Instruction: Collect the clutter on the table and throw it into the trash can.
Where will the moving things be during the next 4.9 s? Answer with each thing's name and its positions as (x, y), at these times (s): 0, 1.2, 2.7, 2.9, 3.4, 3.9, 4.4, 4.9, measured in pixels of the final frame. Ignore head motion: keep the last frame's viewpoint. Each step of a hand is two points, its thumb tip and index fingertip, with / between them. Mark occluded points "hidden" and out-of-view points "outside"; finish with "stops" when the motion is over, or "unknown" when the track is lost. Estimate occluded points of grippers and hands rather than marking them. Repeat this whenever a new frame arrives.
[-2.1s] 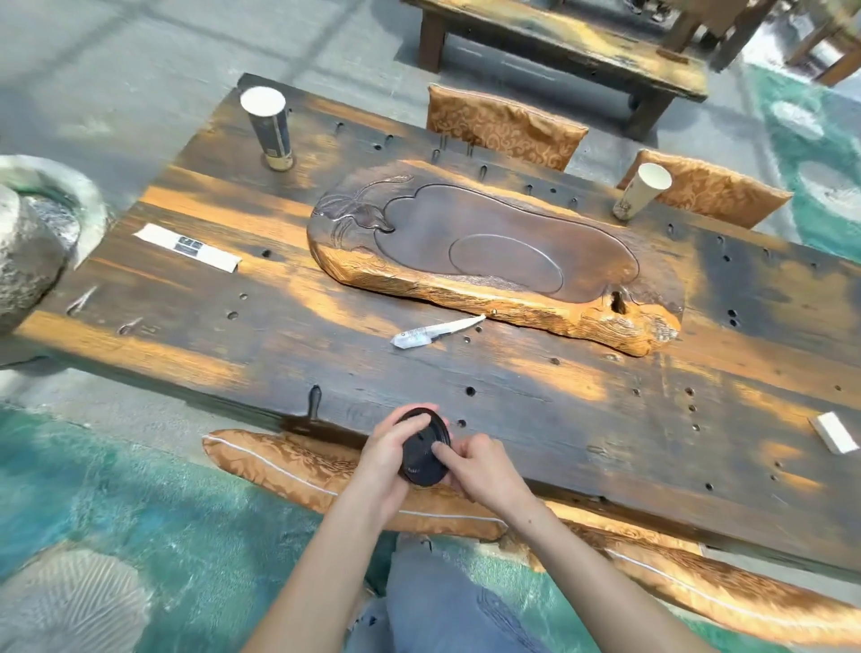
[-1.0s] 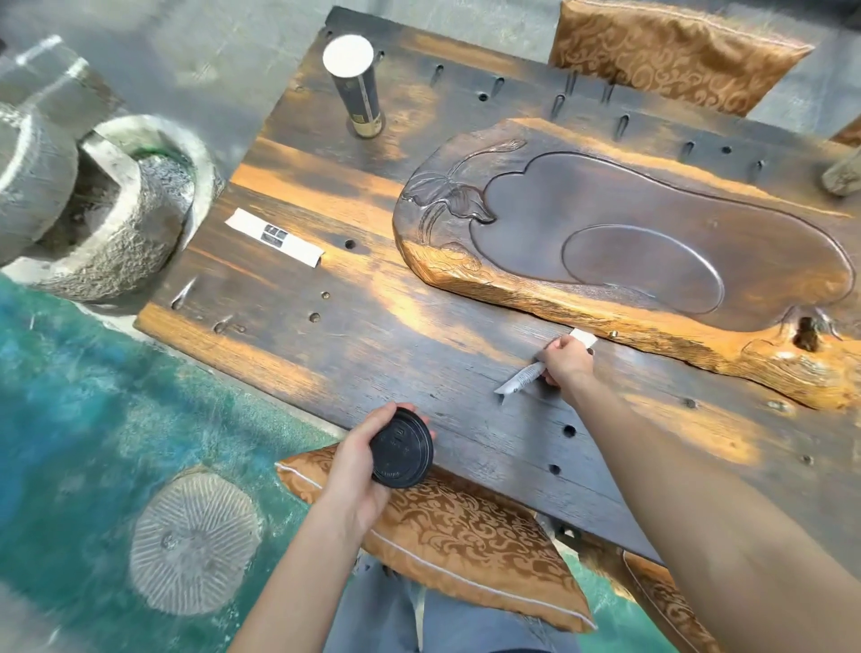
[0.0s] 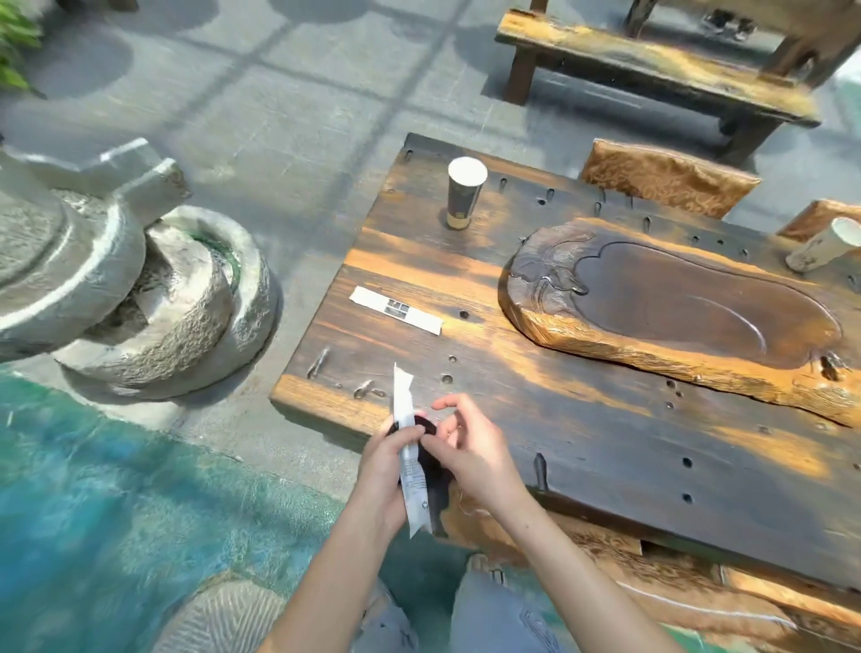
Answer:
cup with black lid: (425, 451) (282, 279) (330, 164) (353, 143) (396, 134) (419, 99) (451, 62) (541, 47)
clear plastic wrapper: (409, 451) (255, 247) (306, 124) (332, 105) (382, 96) (410, 53) (446, 14) outside
white printed paper sleeve: (396, 310) (382, 321) (342, 144) (364, 122) (406, 116) (435, 90) (472, 56) (565, 45)
dark paper cup: (464, 191) (464, 191) (464, 191) (464, 191) (459, 180) (461, 166) (474, 165) (519, 153)
left hand: (426, 438)/(431, 421) (286, 267)/(296, 262) (333, 157)/(350, 161) (356, 135)/(370, 138) (398, 127)/(411, 132) (423, 90)/(434, 105) (453, 59)/(466, 64) (543, 43)/(554, 51)
right hand: (428, 439)/(433, 413) (382, 333)/(389, 331) (375, 192)/(393, 194) (421, 174)/(468, 172) (442, 174)/(476, 164) (444, 152)/(481, 152) (465, 144)/(490, 154) (513, 129)/(536, 144)

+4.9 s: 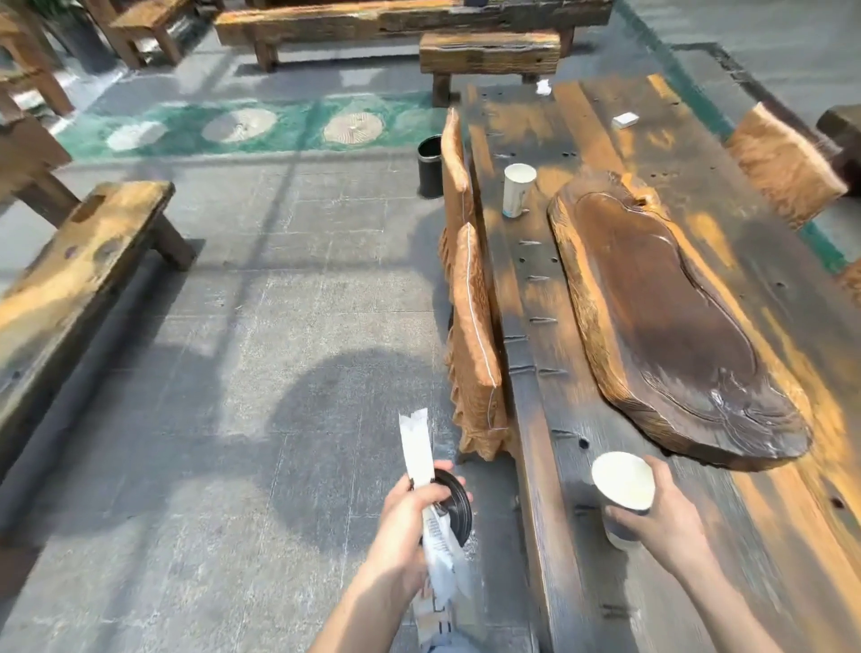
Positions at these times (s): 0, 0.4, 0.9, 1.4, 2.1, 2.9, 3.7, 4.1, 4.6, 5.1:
cup with black lid: (451, 506) (415, 373) (380, 253) (403, 192) (451, 157) (477, 140) (479, 138) (477, 132) (472, 114) (461, 88)
clear plastic wrapper: (435, 522) (401, 383) (367, 257) (392, 194) (439, 155) (468, 139) (471, 136) (469, 130) (463, 113) (454, 88)
white printed paper sleeve: (420, 459) (389, 337) (371, 223) (399, 166) (452, 135) (484, 125) (489, 126) (485, 117) (475, 96) (463, 71)
dark paper cup: (623, 494) (539, 377) (455, 246) (465, 207) (529, 196) (524, 162) (523, 175) (519, 162) (520, 112) (499, 104)
white paper cup: (518, 190) (518, 190) (518, 190) (518, 190) (518, 190) (518, 190) (514, 188) (508, 178) (510, 130) (492, 121)
left hand: (444, 505)/(451, 477) (408, 365)/(412, 345) (377, 245)/(388, 247) (402, 186)/(414, 182) (452, 141)/(455, 162) (476, 137)/(489, 137) (480, 134)/(489, 140) (476, 124)/(487, 135) (471, 102)/(480, 118) (461, 79)/(468, 90)
right hand: (608, 516)/(635, 467) (517, 393)/(551, 347) (437, 252)/(471, 222) (446, 207)/(483, 189) (510, 192)/(547, 187) (506, 160)/(543, 153) (505, 172)/(540, 162) (500, 162)/(535, 148) (503, 120)/(534, 95) (485, 111)/(511, 90)

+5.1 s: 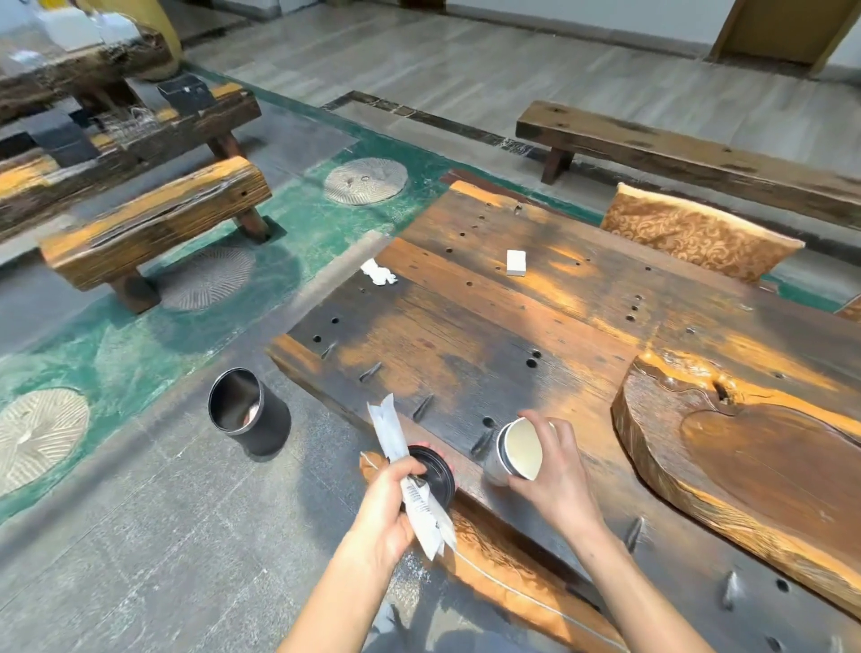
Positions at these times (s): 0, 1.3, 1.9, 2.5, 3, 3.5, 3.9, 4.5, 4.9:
cup with black lid: (429, 478) (274, 305) (300, 255) (282, 229) (298, 205) (342, 179) (392, 168) (456, 163) (481, 150)
clear plastic wrapper: (416, 490) (259, 308) (286, 256) (270, 228) (288, 204) (331, 182) (381, 169) (445, 159) (472, 142)
white printed paper sleeve: (391, 439) (259, 279) (294, 231) (283, 208) (302, 184) (347, 166) (397, 153) (468, 144) (494, 134)
dark paper cup: (519, 450) (377, 338) (384, 342) stops
white paper cup: (500, 462) (379, 360) (383, 360) stops
crumpled white tissue: (378, 272) (378, 272) (378, 272) (374, 266) (327, 197) (346, 182) (390, 164) (454, 160) (478, 147)
left hand: (429, 476)/(424, 456) (269, 298)/(283, 301) (298, 254)/(302, 252) (281, 225)/(291, 229) (297, 197)/(314, 199) (345, 177)/(352, 183) (386, 170)/(395, 165) (450, 149)/(463, 169) (475, 147)/(490, 151)
right hand: (505, 479)/(520, 414) (359, 359)/(391, 321) (356, 275)/(367, 255) (379, 278)/(389, 269) (320, 204)/(330, 206) (341, 186)/(344, 191) (386, 170)/(390, 165) (493, 230)/(514, 235) (506, 259)/(522, 259)

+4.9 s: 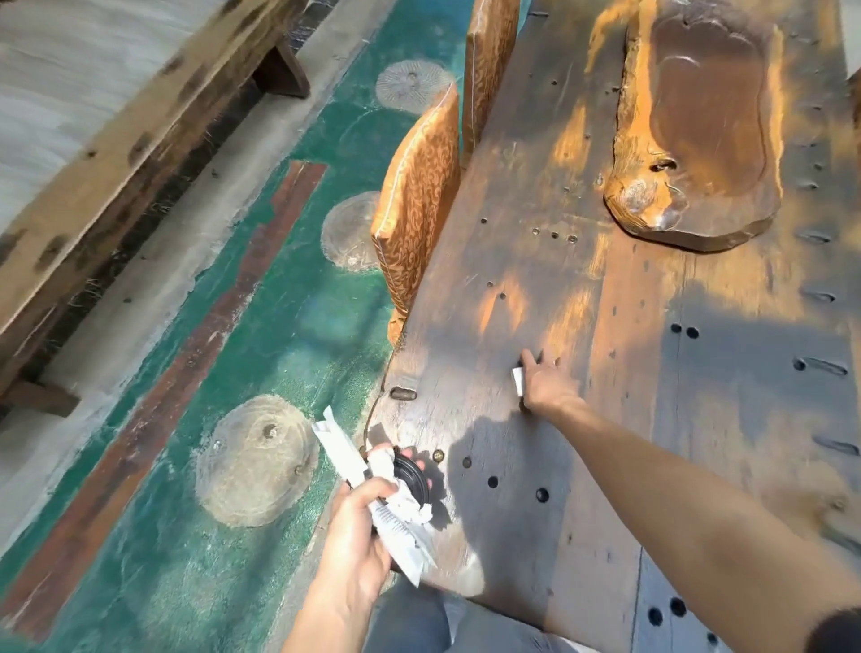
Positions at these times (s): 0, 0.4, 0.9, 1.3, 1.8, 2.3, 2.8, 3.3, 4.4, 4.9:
cup with black lid: (408, 479) (434, 451) (566, 507) (734, 619) outside outside outside outside hidden hidden
clear plastic wrapper: (382, 509) (406, 463) (534, 504) (687, 616) outside outside outside outside outside outside
white printed paper sleeve: (346, 456) (388, 406) (534, 434) (683, 522) (736, 642) outside outside outside hidden hidden
crumpled white tissue: (397, 489) (422, 454) (558, 501) (725, 609) outside outside outside outside outside outside
small white box: (519, 382) (542, 403) (696, 540) outside outside outside outside outside outside outside
left hand: (401, 495)/(406, 455) (425, 461)/(437, 435) (551, 513)/(559, 496) (733, 634)/(718, 585) outside outside outside outside outside outside
right hand: (546, 394)/(529, 371) (532, 415)/(559, 401) (678, 556)/(711, 561) outside outside outside outside outside outside outside

